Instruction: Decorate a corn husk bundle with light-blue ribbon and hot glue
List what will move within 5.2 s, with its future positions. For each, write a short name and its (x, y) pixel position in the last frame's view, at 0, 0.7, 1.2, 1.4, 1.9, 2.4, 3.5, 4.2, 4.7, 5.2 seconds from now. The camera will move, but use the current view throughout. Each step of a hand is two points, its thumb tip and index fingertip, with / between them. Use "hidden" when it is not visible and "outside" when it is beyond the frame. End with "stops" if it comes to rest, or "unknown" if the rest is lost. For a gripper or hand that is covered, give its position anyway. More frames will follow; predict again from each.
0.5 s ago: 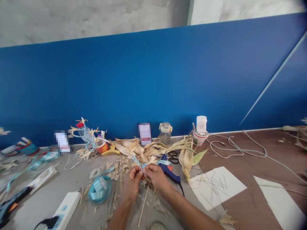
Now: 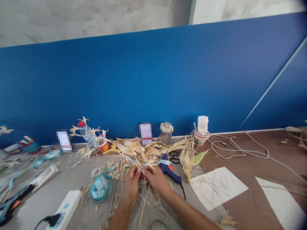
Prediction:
corn husk flower sprig: (140, 166) (143, 168) (146, 175) (141, 171) (136, 167) (136, 166) (141, 167) (142, 168) stops
light-blue ribbon strip: (158, 163) (150, 169) (155, 172) (152, 172) (156, 180) (168, 169) stops
right hand: (143, 171)/(144, 176) (156, 165)/(153, 168) (157, 162)/(163, 169) (157, 166)/(163, 173) (153, 165)/(148, 162) (142, 171)/(139, 168) (146, 168)/(147, 174) (146, 168)/(147, 175) (146, 171)/(146, 175) (148, 173)/(147, 178)

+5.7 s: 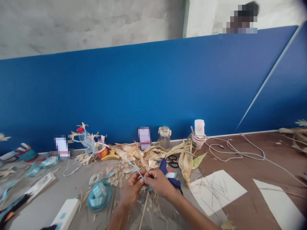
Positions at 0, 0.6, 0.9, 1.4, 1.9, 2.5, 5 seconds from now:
corn husk flower sprig: (141, 174) (137, 173) (136, 173) (145, 179) (137, 175) (136, 173) (137, 181)
light-blue ribbon strip: (169, 175) (144, 178) (147, 183) (171, 171) (158, 173) (142, 175) (157, 176)
left hand: (144, 179)/(144, 173) (141, 173)/(141, 176) (139, 174)/(140, 177) (146, 181)/(148, 186) (141, 176)/(140, 178) (140, 175)/(141, 177) (149, 185)/(148, 188)
right hand: (145, 179)/(145, 185) (144, 182)/(148, 184) (150, 194)/(155, 191) (162, 153)/(163, 157) unknown

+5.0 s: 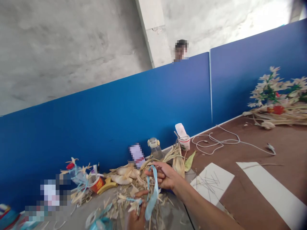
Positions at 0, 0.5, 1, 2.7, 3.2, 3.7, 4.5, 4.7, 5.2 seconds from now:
corn husk flower sprig: (135, 202) (134, 195) (130, 194) (140, 203) (139, 198) (128, 195) (134, 195) (137, 200) (136, 196)
light-blue ribbon strip: (154, 190) (152, 175) (145, 180) (152, 182) (149, 186) (141, 189) (150, 188) (151, 186) (148, 185)
left hand: (147, 202)/(148, 207) (138, 196)/(138, 200) (132, 192)/(133, 196) (146, 207)/(149, 206) (144, 202)/(145, 203) (132, 193)/(133, 194) (138, 200)/(142, 199) (142, 203)/(148, 204) (142, 200)/(142, 201)
right hand: (153, 164)/(155, 168) (152, 168)/(154, 169) (141, 198)/(136, 197) (150, 167)/(149, 172) (151, 170)/(152, 173) (139, 202)/(136, 200) (149, 173)/(149, 177) (151, 169)/(151, 172) (155, 164)/(152, 167)

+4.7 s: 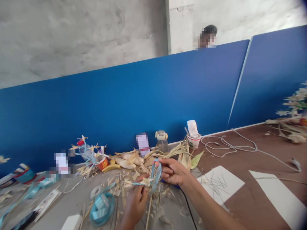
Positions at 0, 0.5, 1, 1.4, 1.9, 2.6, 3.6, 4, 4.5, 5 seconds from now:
corn husk flower sprig: (141, 184) (140, 180) (133, 176) (134, 176) (134, 177) (133, 177) (142, 182) (139, 182) (133, 178) (134, 178)
light-blue ribbon strip: (157, 174) (152, 173) (141, 178) (144, 182) (144, 184) (141, 180) (158, 164) (157, 168) (156, 175) (144, 179)
left hand: (145, 188)/(150, 190) (145, 185)/(145, 186) (136, 177)/(136, 181) (136, 177)/(136, 182) (135, 177)/(136, 181) (137, 177)/(136, 178) (147, 189)/(149, 187) (144, 185)/(144, 186) (136, 178)/(137, 178) (137, 178)/(139, 179)
right hand: (158, 159)/(158, 162) (161, 155)/(158, 158) (158, 159)/(158, 155) (150, 173)/(149, 172) (144, 183)/(140, 176) (143, 187)/(143, 188) (162, 155)/(162, 154) (158, 158)/(160, 160) (161, 162)/(158, 156) (145, 185)/(143, 186)

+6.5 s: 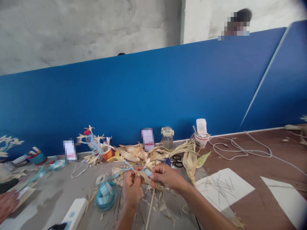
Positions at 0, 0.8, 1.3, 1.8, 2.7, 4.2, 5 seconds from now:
corn husk flower sprig: (135, 171) (142, 176) (144, 177) (137, 172) (140, 171) (149, 172) (147, 173)
light-blue ribbon strip: (148, 172) (162, 172) (163, 169) (165, 164) (168, 164) (153, 167) (166, 165)
left hand: (140, 171)/(141, 170) (147, 180)/(148, 183) (150, 183)/(151, 186) (141, 172)/(142, 173) (146, 173)/(146, 172) (145, 171)/(148, 179) (145, 174)/(145, 171)
right hand: (151, 177)/(153, 182) (163, 159)/(160, 162) (164, 153)/(164, 155) (169, 151)/(168, 146) (150, 169)/(151, 170) (155, 165)/(155, 168) (150, 179)/(148, 181)

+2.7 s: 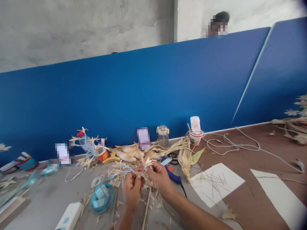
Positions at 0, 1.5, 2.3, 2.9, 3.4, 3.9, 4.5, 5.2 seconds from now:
corn husk flower sprig: (136, 172) (144, 172) (142, 173) (143, 172) (140, 171) (134, 169) (115, 169) (123, 166)
light-blue ribbon strip: (163, 163) (148, 167) (161, 163) (161, 163) (161, 163) (150, 173) (138, 170) (141, 171)
dark blue hot glue gun: (170, 174) (170, 174) (170, 174) (170, 174) (170, 174) (170, 174) (163, 170) (162, 169)
left hand: (141, 173)/(141, 172) (140, 171)/(144, 179) (141, 174)/(140, 171) (143, 176)/(144, 171) (144, 174)/(145, 169) (138, 172)/(136, 171) (120, 169)/(116, 170) (127, 169)/(126, 168)
right hand: (145, 168)/(146, 170) (150, 164)/(151, 168) (145, 178)/(144, 181) (146, 177)/(144, 179) (146, 175)/(143, 175) (158, 158)/(155, 149) (172, 178)/(169, 168) (168, 173)/(166, 170)

